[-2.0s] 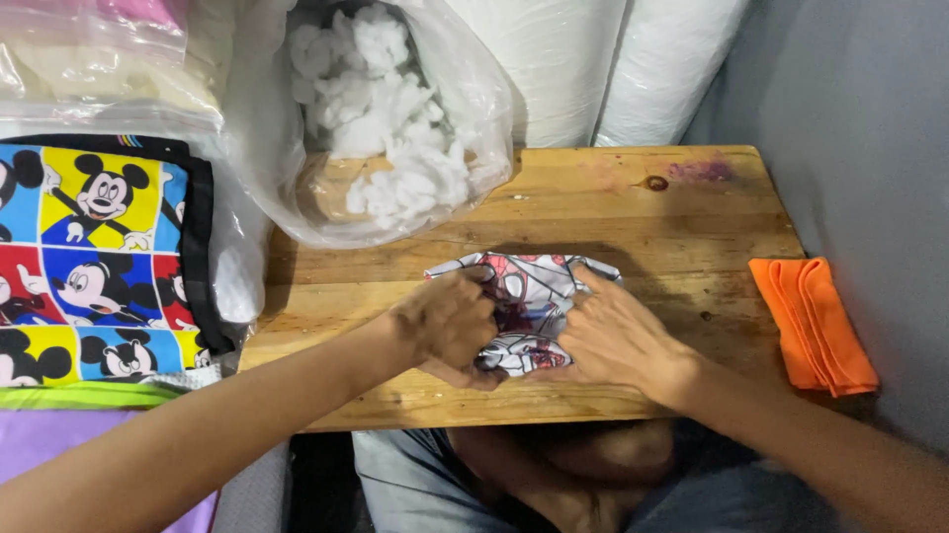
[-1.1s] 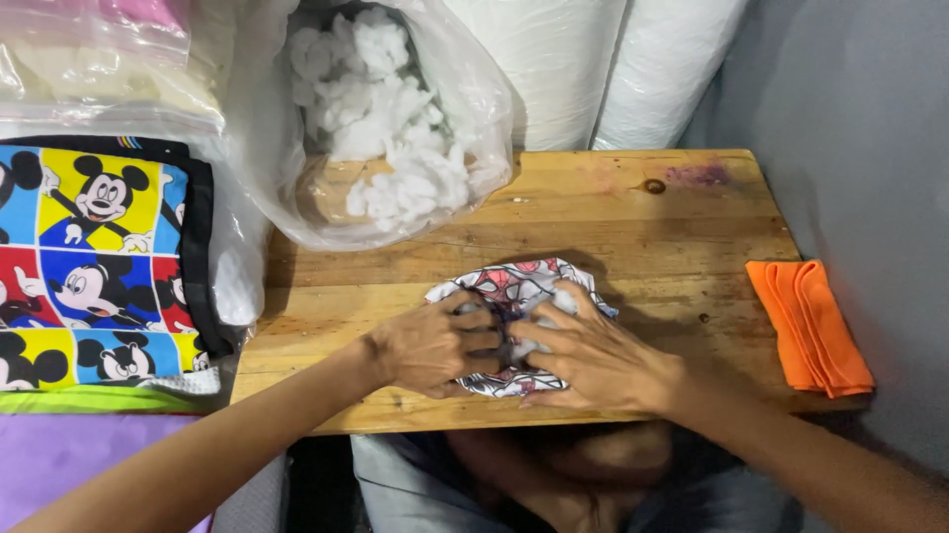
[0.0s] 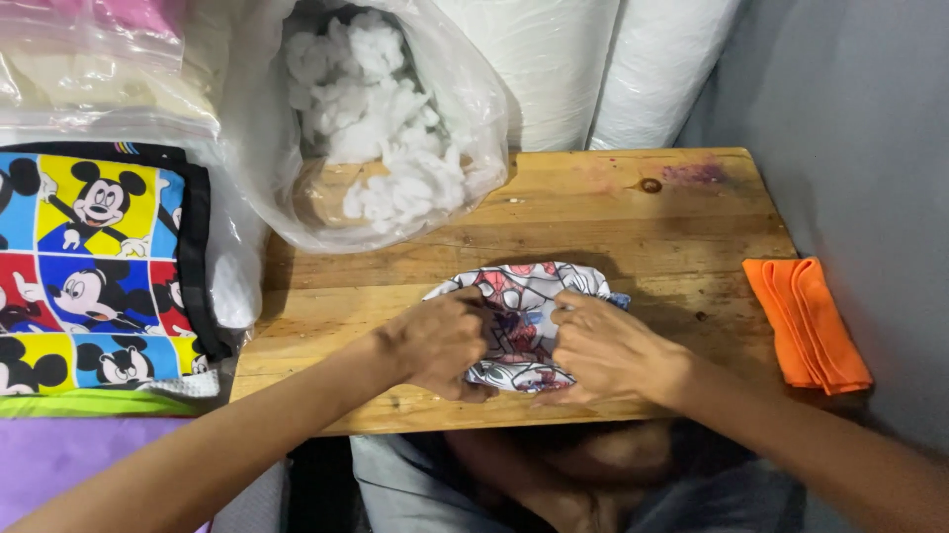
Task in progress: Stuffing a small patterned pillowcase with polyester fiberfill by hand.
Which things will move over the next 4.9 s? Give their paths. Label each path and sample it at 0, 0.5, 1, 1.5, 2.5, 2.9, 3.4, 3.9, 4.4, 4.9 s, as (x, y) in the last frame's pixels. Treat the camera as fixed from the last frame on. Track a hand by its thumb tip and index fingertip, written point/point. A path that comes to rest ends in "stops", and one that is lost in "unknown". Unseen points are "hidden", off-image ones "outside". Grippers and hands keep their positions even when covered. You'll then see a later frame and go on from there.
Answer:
Spider-Man patterned pillowcase: (520, 326) (525, 316) (541, 309) (537, 309) (527, 306) (528, 306) (521, 303) (522, 303) (506, 272) (480, 260)
left hand: (488, 399)/(459, 360) (497, 375)/(495, 342) (516, 324)/(510, 306) (515, 286)/(449, 266) (463, 295)/(457, 288) (467, 285)/(476, 285) (494, 290)/(460, 246) (472, 290)/(462, 258) (479, 270)/(456, 233) (383, 130)/(376, 119)
right hand: (534, 402)/(582, 365) (537, 388)/(541, 337) (578, 295)/(612, 248) (570, 305)/(610, 261) (488, 322)/(483, 299) (481, 330)/(480, 319) (532, 300)/(525, 276) (566, 310)/(564, 270) (516, 281)/(527, 229) (509, 141)/(514, 112)

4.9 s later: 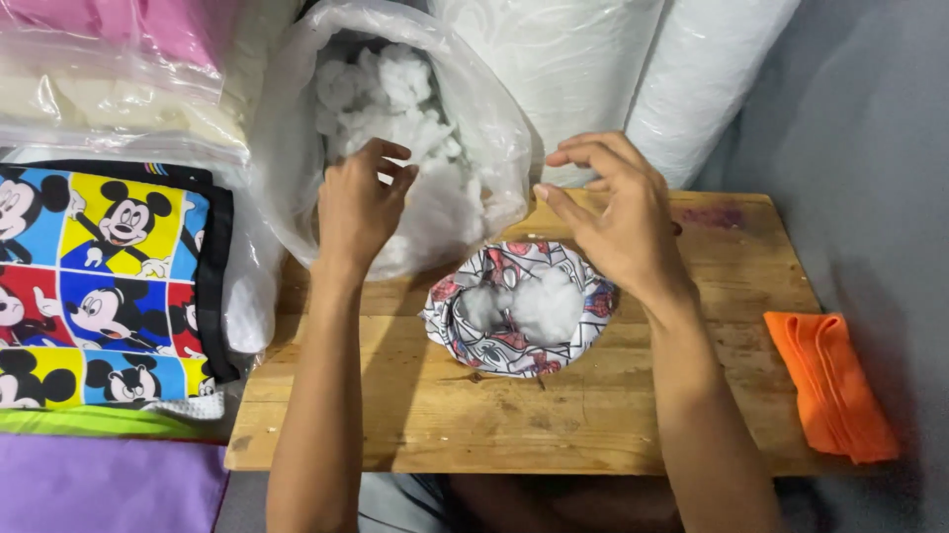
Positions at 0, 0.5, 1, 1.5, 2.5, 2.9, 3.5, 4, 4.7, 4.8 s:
handful of white fiberfill: (433, 212) (433, 212) (430, 197) (426, 213) (427, 219) (430, 197) (410, 200) (356, 174) (482, 224) (491, 231)
left hand: (411, 170)/(404, 159) (420, 227)/(423, 180) (418, 197)/(407, 159) (382, 176)/(371, 154) (383, 188)/(377, 168) (431, 152)/(425, 158) (407, 174)/(403, 154) (349, 148)/(367, 147) (474, 202)/(487, 211) (477, 205)/(484, 212)
right hand: (539, 193)/(546, 167) (480, 208)/(470, 181) (446, 217)/(426, 187) (455, 236)/(452, 217) (434, 240)/(422, 218) (418, 220)/(419, 207) (463, 197)/(455, 159) (462, 233)/(452, 211) (519, 236)/(517, 228) (525, 249)/(527, 237)

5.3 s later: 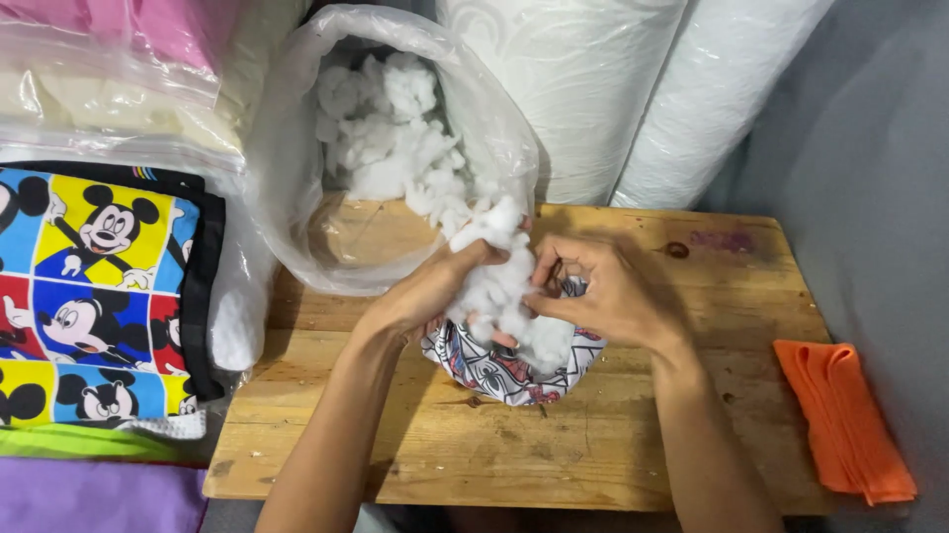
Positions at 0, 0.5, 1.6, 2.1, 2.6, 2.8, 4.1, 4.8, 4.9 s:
handful of white fiberfill: (494, 269) (511, 280) (443, 238) (458, 244) (486, 256) (496, 263) (451, 229) (459, 235) (468, 235)
left hand: (505, 250)/(497, 233) (521, 268)/(519, 233) (447, 206)/(454, 215) (471, 216)/(472, 223) (507, 217)/(494, 232) (512, 223)/(503, 235) (459, 201)/(477, 212) (467, 196)/(496, 222) (482, 200)/(509, 221)
right hand: (527, 299)/(540, 278) (537, 293)/(542, 268) (629, 286)/(636, 272) (531, 329)/(522, 325) (554, 274)/(553, 241) (528, 300)/(535, 259) (524, 299)/(516, 267) (535, 322)/(526, 317) (531, 347)/(522, 331)

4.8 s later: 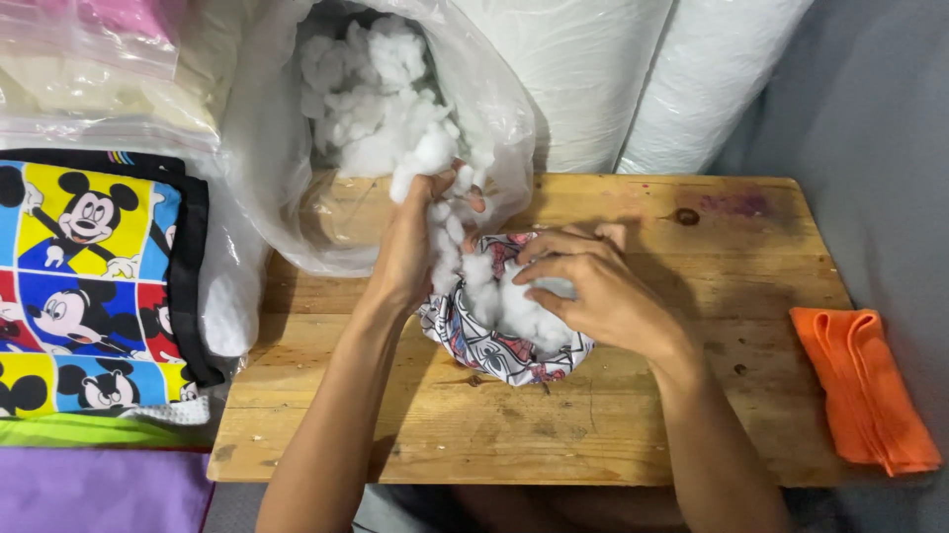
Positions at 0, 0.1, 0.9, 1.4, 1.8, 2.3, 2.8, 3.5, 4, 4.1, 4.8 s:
handful of white fiberfill: (442, 207) (452, 207) (471, 211) (451, 197) (450, 195) (476, 216) (484, 219) (508, 223) (497, 217) (488, 212) (488, 209)
left hand: (448, 164)/(482, 192) (464, 167)/(497, 190) (480, 177)/(497, 198) (457, 179)/(486, 203) (463, 177)/(489, 203) (483, 180)/(494, 192) (498, 191)/(502, 193) (553, 257)/(538, 214) (509, 246)/(510, 208) (507, 240)/(507, 205) (521, 233)/(512, 209)
right hand: (529, 297)/(519, 292) (527, 323)/(517, 307) (549, 266)/(543, 251) (544, 280)/(534, 258) (529, 295)/(512, 304) (509, 267)/(517, 221) (557, 252)/(548, 235) (542, 258)/(548, 217) (575, 210)/(572, 192) (596, 198)/(593, 186) (601, 196)/(614, 199)

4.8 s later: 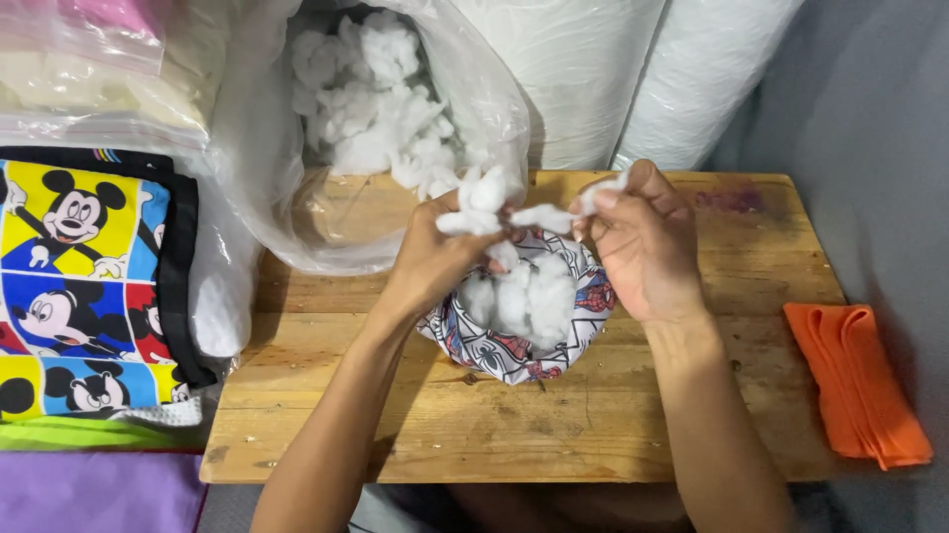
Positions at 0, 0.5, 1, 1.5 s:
handful of white fiberfill: (480, 207) (494, 216) (416, 174) (459, 207)
left hand: (515, 232)/(505, 207) (556, 270)/(537, 202) (449, 143)/(446, 162) (524, 220)/(504, 202)
right hand: (595, 194)/(607, 197) (581, 203)/(593, 197) (602, 238)/(611, 232) (545, 250)/(536, 219)

